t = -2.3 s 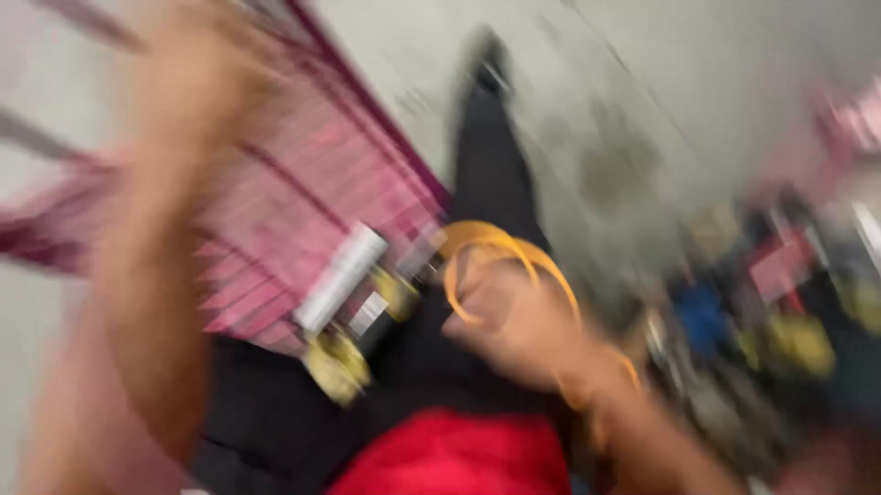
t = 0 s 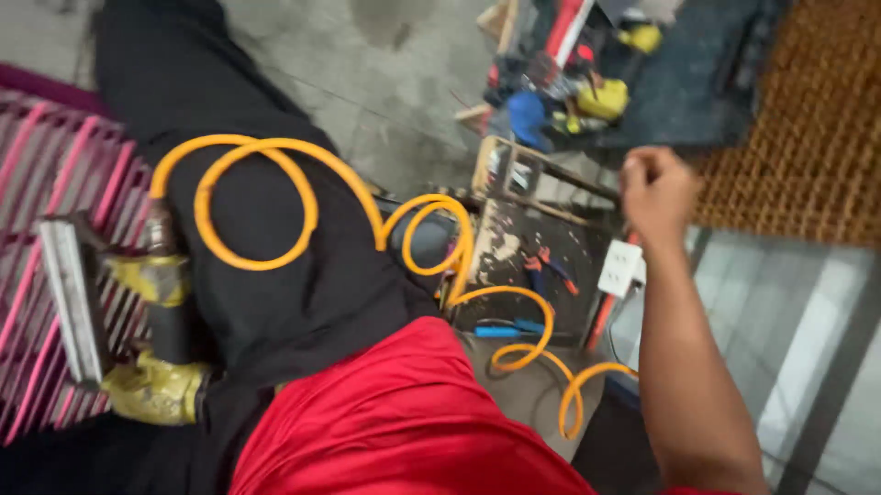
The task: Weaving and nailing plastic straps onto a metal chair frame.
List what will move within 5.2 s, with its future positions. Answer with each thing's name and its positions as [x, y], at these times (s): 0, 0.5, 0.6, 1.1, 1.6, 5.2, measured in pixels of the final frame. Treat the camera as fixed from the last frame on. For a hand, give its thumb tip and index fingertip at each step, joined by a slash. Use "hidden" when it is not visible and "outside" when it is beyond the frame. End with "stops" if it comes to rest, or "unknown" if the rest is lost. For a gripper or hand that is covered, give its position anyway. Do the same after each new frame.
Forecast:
wooden-handled knife: hidden [390, 181] [390, 181] hidden hidden [419, 187]
pink plastic strap: hidden hidden hidden [35, 319] outside hidden
right hand: [627, 168]/[623, 168] [520, 317]/[524, 311] [534, 317]/[537, 307] [560, 296]/[573, 260] [368, 205]/[366, 197] [410, 174]/[427, 167]

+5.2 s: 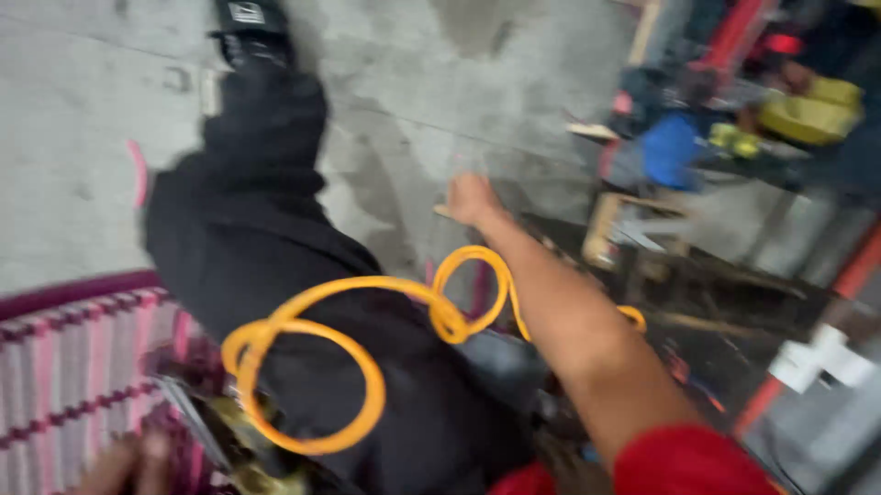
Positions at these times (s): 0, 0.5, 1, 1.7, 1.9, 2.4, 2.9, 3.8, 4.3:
wooden-handled knife: [452, 212] [470, 229] [429, 167] [680, 280] [670, 263] [662, 251] [652, 245] [649, 245] [640, 250]
right hand: [439, 210]/[458, 200] [441, 224]/[435, 215] [448, 175]/[449, 177] [678, 300]/[656, 296] [673, 286]/[677, 272] [643, 293]/[663, 264] [641, 276]/[662, 263] [618, 280]/[658, 266] [629, 290]/[649, 266]

